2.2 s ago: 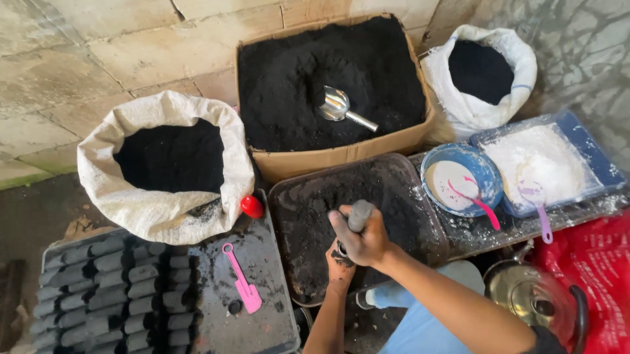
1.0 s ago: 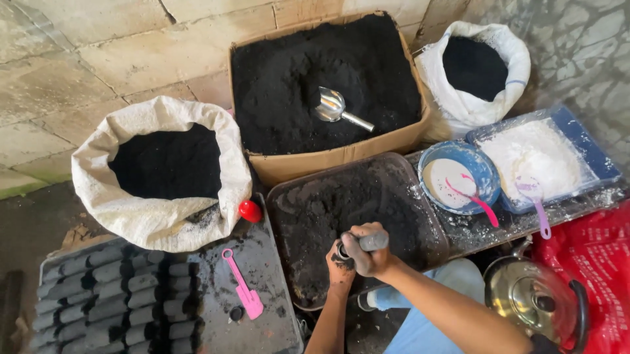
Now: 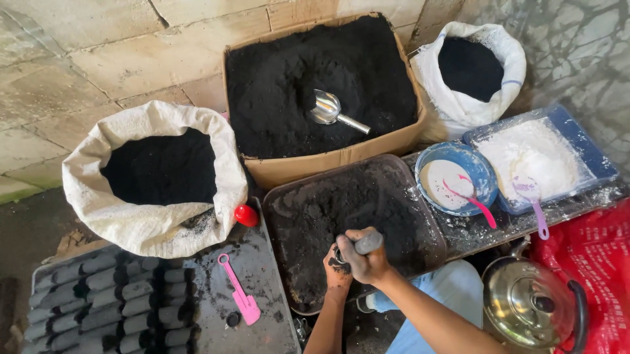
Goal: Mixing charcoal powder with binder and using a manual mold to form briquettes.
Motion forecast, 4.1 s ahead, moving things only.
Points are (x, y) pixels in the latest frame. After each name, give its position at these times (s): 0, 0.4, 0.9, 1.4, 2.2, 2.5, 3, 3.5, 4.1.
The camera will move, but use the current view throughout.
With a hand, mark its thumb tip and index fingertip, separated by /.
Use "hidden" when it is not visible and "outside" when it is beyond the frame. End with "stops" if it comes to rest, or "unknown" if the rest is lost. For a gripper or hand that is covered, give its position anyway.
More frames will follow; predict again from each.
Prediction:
long dark tamping rod: (361, 248) (354, 240) (356, 252) (353, 258) (344, 243) (361, 251) (364, 247) (367, 250) (336, 262)
left hand: (350, 255)/(343, 254) (338, 254)/(335, 258) (314, 260)/(322, 267) (293, 262)/(316, 276) (336, 236)/(333, 253) (349, 246)/(345, 249) (352, 249)/(347, 253) (350, 249)/(347, 250) (303, 239)/(326, 269)
right hand: (338, 237)/(354, 260) (335, 233)/(348, 255) (338, 241)/(349, 259) (333, 248)/(352, 268) (322, 223)/(342, 259) (350, 224)/(368, 270) (358, 226)/(367, 262) (357, 221)/(369, 262) (318, 242)/(339, 277)

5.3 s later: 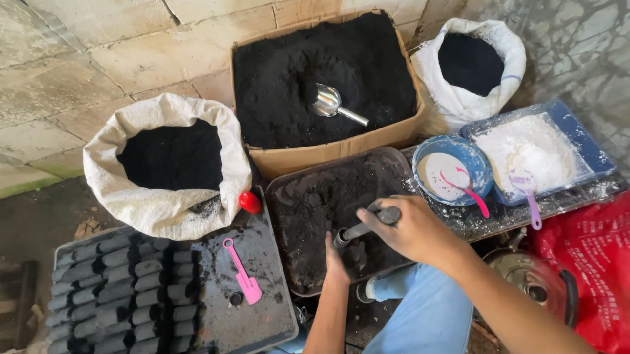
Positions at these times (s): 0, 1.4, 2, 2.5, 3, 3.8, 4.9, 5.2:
shiny metal tube mold: (341, 241) (341, 233) (341, 239) (342, 237) (349, 245) (336, 217) (294, 226) (297, 233)
long dark tamping rod: (367, 225) (401, 279) (403, 287) (404, 287) (399, 285) (434, 270) (387, 202) (378, 202)
cylindrical charcoal briquette: hidden hidden hidden hidden (327, 227) hidden (328, 222) (312, 222)
left hand: (328, 232)/(354, 231) (350, 224)/(346, 225) (349, 229)/(346, 233) (351, 228)/(349, 231) (358, 235)/(355, 239) (337, 202)/(339, 206) (330, 233)/(323, 219) (313, 222)/(315, 219)
right hand: (360, 216)/(370, 227) (433, 305)/(436, 313) (433, 311)/(434, 319) (432, 313)/(431, 320) (424, 309)/(435, 325) (481, 301)/(481, 301) (383, 236)/(388, 241) (373, 244)/(385, 239)

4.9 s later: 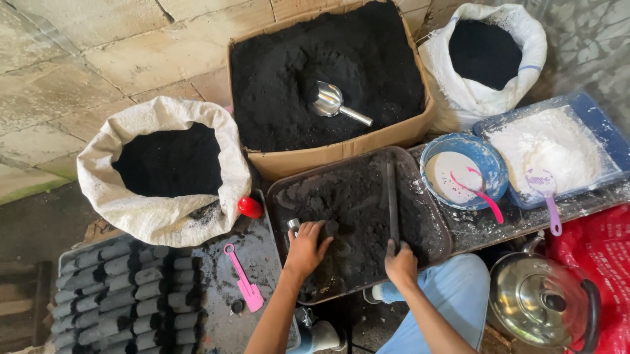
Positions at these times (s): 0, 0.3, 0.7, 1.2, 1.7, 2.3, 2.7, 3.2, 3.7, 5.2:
long dark tamping rod: (393, 205) (383, 204) (380, 214) (380, 214) (380, 214) (380, 214) (380, 214) (380, 214) (382, 208) (420, 203)
cylindrical charcoal briquette: (330, 227) (312, 229) (310, 236) (295, 255) (243, 285) (167, 331) (170, 329) (171, 331) hidden hidden
pile of damp charcoal mixture: (352, 216) (352, 216) (352, 216) (352, 216) (352, 216) (352, 216) (352, 216) (352, 216) (352, 216) (361, 199)
left hand: (332, 240)/(325, 224) (313, 230)/(316, 225) (306, 240)/(308, 236) (308, 247)/(292, 232) (251, 270)/(233, 262) (180, 318)/(164, 344) (187, 317)/(164, 339) (184, 322)/(170, 335) (305, 281)/(297, 282) (326, 191)/(314, 178)
right hand: (389, 242)/(395, 246) (378, 250)/(391, 243) (337, 255)/(350, 226) (310, 258)/(310, 245) (305, 269)/(313, 236) (327, 271)/(338, 240) (327, 274)/(338, 243) (337, 269)/(346, 241) (380, 245)/(394, 233) (378, 197)/(389, 181)

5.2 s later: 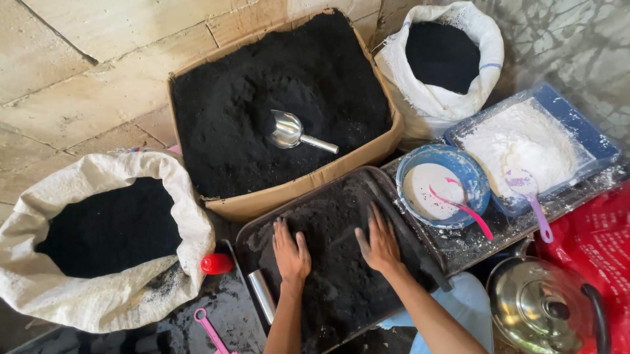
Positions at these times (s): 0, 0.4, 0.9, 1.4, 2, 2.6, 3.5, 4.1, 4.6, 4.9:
long dark tamping rod: (405, 231) (405, 231) (397, 224) (379, 227) (384, 216) (397, 210) (396, 226) stops
pile of damp charcoal mixture: (335, 261) (333, 260) (342, 269) (344, 270) (341, 268) (338, 266) (328, 276) (323, 269) (326, 282) (323, 273)
left hand: (299, 234)/(284, 220) (314, 220)/(310, 203) (322, 260)/(318, 244) (324, 273)/(318, 255) (322, 272)/(318, 256) (321, 272)/(317, 256) (310, 288)/(289, 275) (286, 237)/(273, 226) (318, 310)/(299, 279) (337, 302)/(303, 280)
right hand: (358, 230)/(366, 210) (319, 217)/(314, 203) (384, 230)/(383, 213) (373, 226)/(373, 209) (377, 217)/(378, 200) (391, 211)/(392, 198) (314, 229)/(313, 206) (348, 253)/(351, 230) (358, 336)/(346, 259) (343, 332)/(334, 264)

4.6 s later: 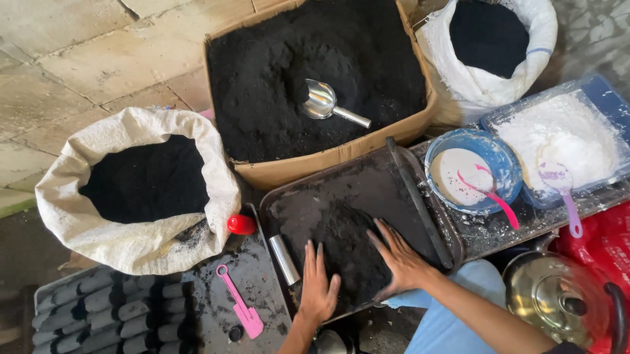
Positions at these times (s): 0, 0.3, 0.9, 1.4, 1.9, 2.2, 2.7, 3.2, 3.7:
pile of damp charcoal mixture: (349, 248) (345, 241) (338, 239) (340, 236) (346, 236) (344, 231) (344, 235) (345, 234) (339, 233)
left hand: (338, 273)/(320, 245) (355, 271)/(322, 247) (311, 265)/(313, 245) (358, 307)/(323, 261) (361, 307)/(321, 251) (349, 273)/(317, 236) (342, 238)/(327, 210) (338, 223)/(347, 219) (329, 220)/(329, 203)
right hand: (373, 303)/(368, 231) (357, 299)/(354, 234) (328, 283)/(338, 233) (356, 304)/(350, 240) (386, 296)/(377, 229) (349, 279)/(359, 221) (343, 260)/(329, 218) (343, 239)/(343, 230) (344, 224)/(343, 201)

